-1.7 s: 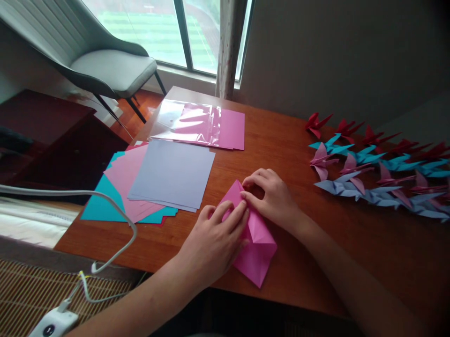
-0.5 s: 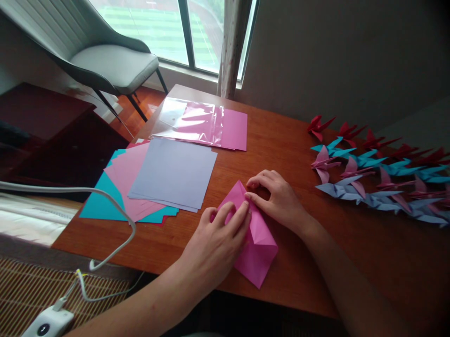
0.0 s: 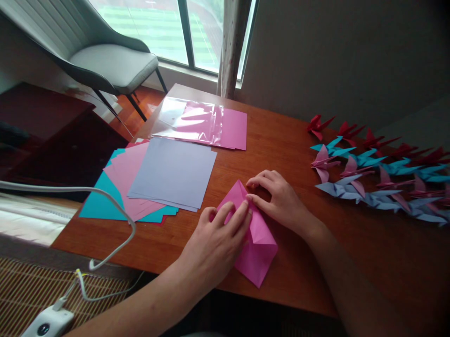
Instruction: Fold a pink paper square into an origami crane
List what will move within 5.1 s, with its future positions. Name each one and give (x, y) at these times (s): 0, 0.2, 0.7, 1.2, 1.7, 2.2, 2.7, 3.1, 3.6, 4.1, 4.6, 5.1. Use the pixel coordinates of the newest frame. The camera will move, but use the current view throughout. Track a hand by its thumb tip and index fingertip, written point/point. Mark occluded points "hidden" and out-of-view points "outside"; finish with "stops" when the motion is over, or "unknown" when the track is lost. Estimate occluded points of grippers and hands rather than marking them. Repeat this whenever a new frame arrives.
right hand: (249, 195)/(248, 191) (254, 204)/(249, 194) (255, 202)/(253, 196) (237, 177)/(246, 177) (251, 196)/(257, 194) (246, 190)/(254, 189) (236, 176)/(247, 177) (239, 182)/(248, 180) (256, 205)/(262, 202) (238, 177)/(248, 177) (249, 186)/(254, 188) (253, 208)/(258, 201)

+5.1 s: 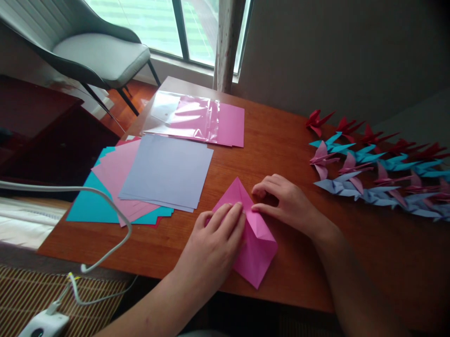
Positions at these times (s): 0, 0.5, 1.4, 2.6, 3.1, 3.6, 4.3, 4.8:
creased pink paper square: (247, 231) (247, 230) (248, 231) (247, 227) (242, 225) (242, 223) (244, 223) (249, 227)
left hand: (242, 236)/(248, 216) (244, 234)/(246, 213) (244, 236)/(247, 215) (227, 207)/(217, 177) unknown
right hand: (251, 207)/(256, 200) (251, 190)/(257, 194) (263, 200)/(264, 200) (245, 207)/(244, 198) (243, 208)/(243, 193) (245, 205)/(245, 190) (246, 205)/(243, 190) (250, 202)/(248, 185)

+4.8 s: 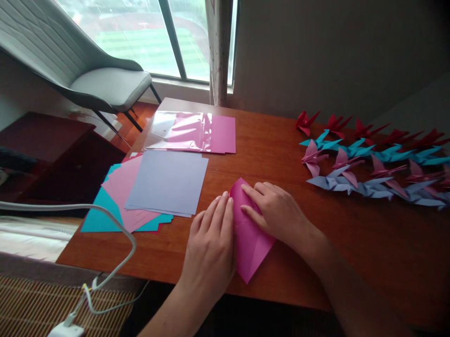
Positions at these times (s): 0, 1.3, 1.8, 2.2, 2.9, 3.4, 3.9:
left hand: (232, 229)/(234, 199) (260, 257)/(247, 211) stops

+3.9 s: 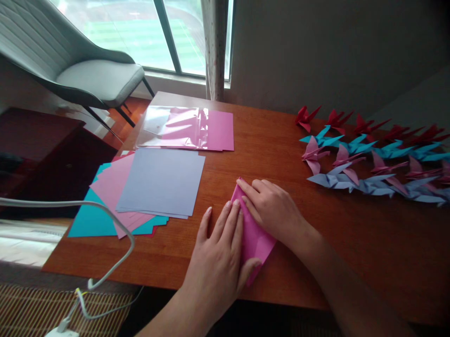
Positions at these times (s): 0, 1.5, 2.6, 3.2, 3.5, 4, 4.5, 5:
right hand: (244, 197)/(238, 181) (244, 192)/(243, 174) (246, 200)/(237, 187) (247, 201)/(237, 188) (248, 205)/(234, 196) (247, 209)/(230, 209) (233, 189)/(238, 164) (229, 200)/(223, 169)

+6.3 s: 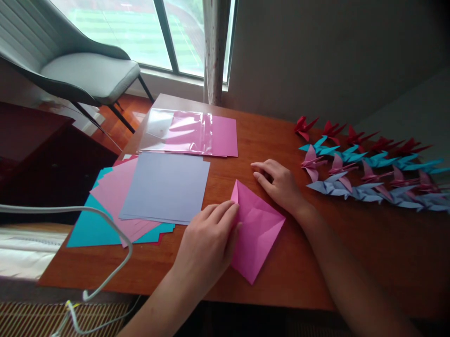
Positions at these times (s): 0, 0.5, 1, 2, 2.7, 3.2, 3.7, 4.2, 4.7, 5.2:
creased pink paper square: (249, 227) (244, 216) (252, 215) (257, 216) (253, 219) (254, 215) (244, 201) (256, 201) (257, 216) (260, 228)
left hand: (237, 223)/(242, 208) (222, 195)/(228, 190) (225, 193)/(225, 183) (240, 224)/(246, 190) (248, 237)/(248, 190) (244, 220)/(244, 193) (216, 202)/(220, 178) (223, 194)/(222, 174) (239, 217)/(240, 180) (248, 241)/(250, 192)
right hand: (257, 172)/(251, 168) (260, 183)/(255, 176) (265, 187)/(259, 181) (268, 183)/(264, 179) (266, 185)/(261, 182) (279, 175)/(264, 178) (272, 194)/(264, 174) (281, 178)/(263, 179) (267, 196)/(259, 194) (264, 205)/(255, 202)

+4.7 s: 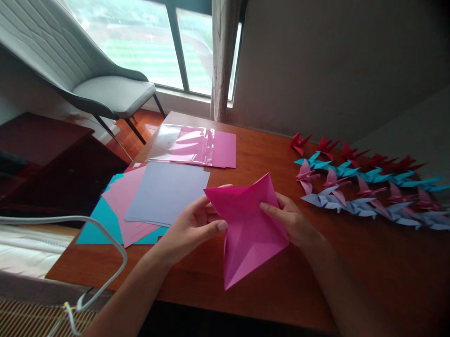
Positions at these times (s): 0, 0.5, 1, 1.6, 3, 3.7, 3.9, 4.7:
creased pink paper square: (248, 223) (250, 234) (251, 234) (233, 197) (239, 202) (239, 206) stops
left hand: (230, 222)/(234, 189) (238, 245)/(243, 200) (236, 238)/(242, 205) (220, 205)/(217, 201) (229, 215)/(224, 183) (233, 220)/(230, 191) (233, 220)/(230, 191) (231, 216)/(233, 191)
right hand: (259, 205)/(253, 203) (256, 213)/(249, 211) (267, 193)/(250, 197) (274, 194)/(265, 178) (254, 216)/(254, 183) (250, 220)/(248, 187) (249, 218)/(245, 190) (247, 213)/(245, 196)

